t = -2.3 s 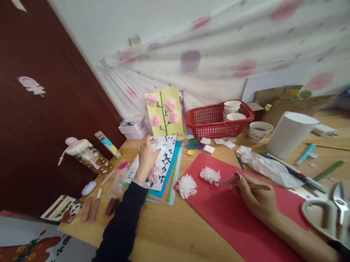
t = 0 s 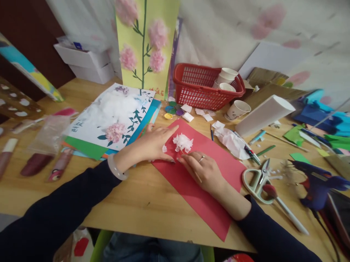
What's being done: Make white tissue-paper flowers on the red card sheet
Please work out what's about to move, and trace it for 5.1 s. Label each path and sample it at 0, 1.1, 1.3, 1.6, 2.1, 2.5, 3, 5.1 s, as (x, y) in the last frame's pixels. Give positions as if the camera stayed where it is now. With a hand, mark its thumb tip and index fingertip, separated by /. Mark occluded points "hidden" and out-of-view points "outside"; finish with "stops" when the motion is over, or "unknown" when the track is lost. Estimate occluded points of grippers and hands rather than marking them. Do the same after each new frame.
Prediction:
long thin tweezers: (192, 168) (195, 164) (200, 167) (209, 156) (211, 149) (211, 150) (214, 152) (249, 148)
red card sheet: (198, 175) (198, 175) (198, 175) (198, 175) (198, 175) (198, 175) (198, 175) (209, 167)
small white tissue square: hidden hidden hidden hidden (123, 118) (168, 136) (189, 150) hidden
left hand: (174, 160)/(179, 128) (145, 119)/(143, 114) (115, 113)/(113, 116) (122, 120)/(118, 121) (123, 117)/(118, 113) (165, 137)/(164, 128) (187, 149)/(190, 147) (189, 170)/(180, 136)
right hand: (182, 160)/(182, 164) (191, 158)/(186, 160) (196, 159)/(188, 163) (206, 145)/(194, 156) (219, 136)/(205, 149) (223, 135)/(204, 150) (226, 139)/(203, 153) (252, 134)/(228, 146)

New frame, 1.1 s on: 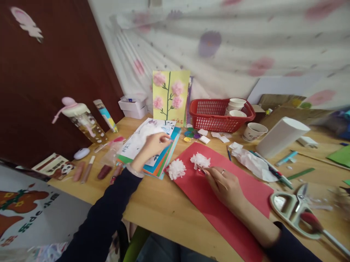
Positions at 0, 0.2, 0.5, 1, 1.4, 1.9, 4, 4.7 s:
long thin tweezers: (211, 179) (215, 181) (223, 172) (226, 167) (225, 168) (227, 169) (258, 165) (247, 168)
red card sheet: (224, 200) (224, 200) (224, 200) (224, 200) (224, 200) (224, 200) (229, 187) (223, 184)
small white tissue square: hidden hidden hidden (155, 143) (187, 155) (206, 168) hidden hidden
left hand: (169, 143)/(168, 139) (150, 139)/(147, 141) (153, 144)/(150, 144) (155, 142)/(152, 139) (185, 155)/(184, 149) (204, 167)/(207, 165) (208, 186)/(198, 156) (155, 141)/(163, 138)
right hand: (206, 172)/(203, 176) (210, 173)/(205, 178) (218, 162)/(211, 173) (230, 155)/(221, 168) (232, 154)/(220, 169) (234, 157)/(219, 171) (256, 153)/(240, 164) (248, 156)/(233, 169)

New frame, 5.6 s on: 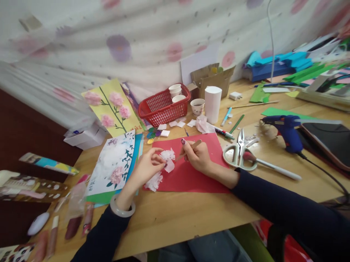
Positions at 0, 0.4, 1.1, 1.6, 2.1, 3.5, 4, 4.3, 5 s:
long thin tweezers: (190, 148) (181, 153) (176, 158) (182, 157) (184, 152) (186, 149) (189, 148) (184, 152) (177, 155)
small white tissue square: hidden hidden hidden hidden hidden (111, 161) (171, 156) (169, 159) hidden
left hand: (164, 165)/(163, 152) (163, 160)/(162, 149) (165, 174)/(160, 153) (166, 174)/(161, 153) (159, 170)/(155, 153) (110, 158)/(109, 160) (166, 157)/(168, 159) (166, 156)/(168, 158) (166, 174)/(158, 152)
right hand: (182, 141)/(180, 157) (173, 150)/(176, 162) (169, 157)/(174, 164) (174, 151)/(175, 162) (175, 146)/(176, 157) (176, 143)/(177, 155) (182, 141)/(179, 153) (178, 146)/(178, 159) (171, 152)/(177, 162)

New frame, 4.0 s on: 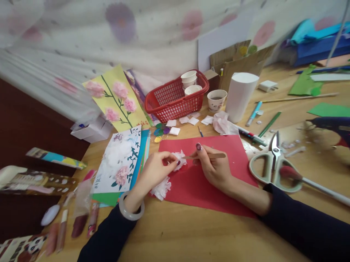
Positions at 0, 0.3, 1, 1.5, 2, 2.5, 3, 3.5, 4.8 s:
long thin tweezers: (206, 156) (199, 161) (190, 162) (203, 158) (205, 155) (213, 149) (200, 140) (202, 140) (207, 164)
red card sheet: (205, 173) (205, 173) (205, 173) (205, 173) (207, 176) (205, 178) (213, 173) (210, 183) (202, 195)
left hand: (175, 162)/(177, 164) (176, 160)/(177, 162) (174, 180)/(166, 153) (175, 179)/(166, 154) (174, 175)/(167, 146) (121, 153)/(124, 148) (107, 154)/(111, 149) (111, 151)/(111, 149) (180, 163)/(180, 164)
right hand: (198, 147)/(192, 160) (191, 152)/(190, 167) (182, 159)/(188, 170) (194, 148)/(190, 162) (197, 142)/(196, 158) (210, 137)/(199, 150) (202, 144)/(192, 139) (206, 143)/(197, 140) (196, 148)/(198, 171)

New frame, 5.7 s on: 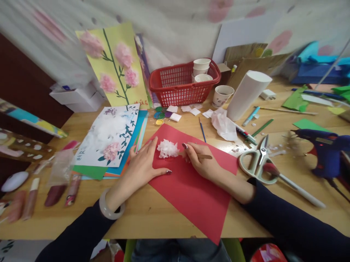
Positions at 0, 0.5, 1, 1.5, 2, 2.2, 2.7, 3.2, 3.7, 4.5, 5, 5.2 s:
long thin tweezers: (195, 155) (203, 152) (209, 152) (209, 155) (202, 154) (204, 152) (199, 158) (194, 158) (191, 153) (202, 145) stops
small white tissue square: hidden hidden hidden (105, 138) (162, 165) (176, 161) (175, 153) hidden hidden hidden hidden hidden
left hand: (168, 168)/(159, 138) (169, 168)/(160, 139) (122, 140)/(125, 134) (104, 140)/(101, 127) (157, 163)/(157, 143) (171, 159)/(173, 142) (171, 152)/(174, 138) (163, 170)/(158, 139) (163, 172)/(158, 139) (92, 135)/(94, 132) (99, 137)/(102, 137) (94, 138)/(97, 136)
right hand: (185, 144)/(187, 159) (197, 137)/(192, 156) (205, 135)/(198, 157) (203, 139)/(196, 160) (196, 141)/(191, 160) (201, 138)/(193, 156) (193, 146)/(189, 162) (185, 147)/(185, 159) (181, 142)/(183, 156) (198, 128)/(194, 147) stops

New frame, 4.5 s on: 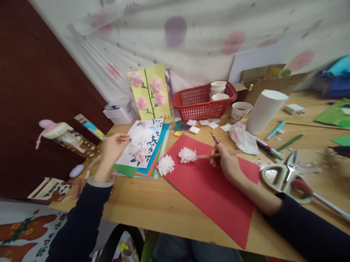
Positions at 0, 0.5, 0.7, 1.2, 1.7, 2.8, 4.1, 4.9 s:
long thin tweezers: (220, 154) (221, 154) (221, 153) (219, 159) (218, 162) (209, 163) (221, 156) (219, 160)
small white tissue square: hidden hidden (132, 144) (175, 159) (191, 161) hidden hidden hidden
small white tissue square: hidden hidden hidden hidden hidden hidden (144, 132) (194, 162)
left hand: (130, 141)/(131, 139) (134, 143)/(135, 143) (131, 143)/(131, 142) (170, 159)/(170, 159) (185, 160)/(187, 160) (186, 173)/(179, 146) (144, 132)/(141, 124) (188, 157)/(190, 147)
right hand: (216, 139)/(212, 156) (216, 138)/(213, 155) (215, 139)/(212, 156) (214, 144)/(210, 163) (211, 149)/(207, 167) (200, 153)/(200, 166) (217, 140)/(212, 158) (214, 146)/(209, 166)

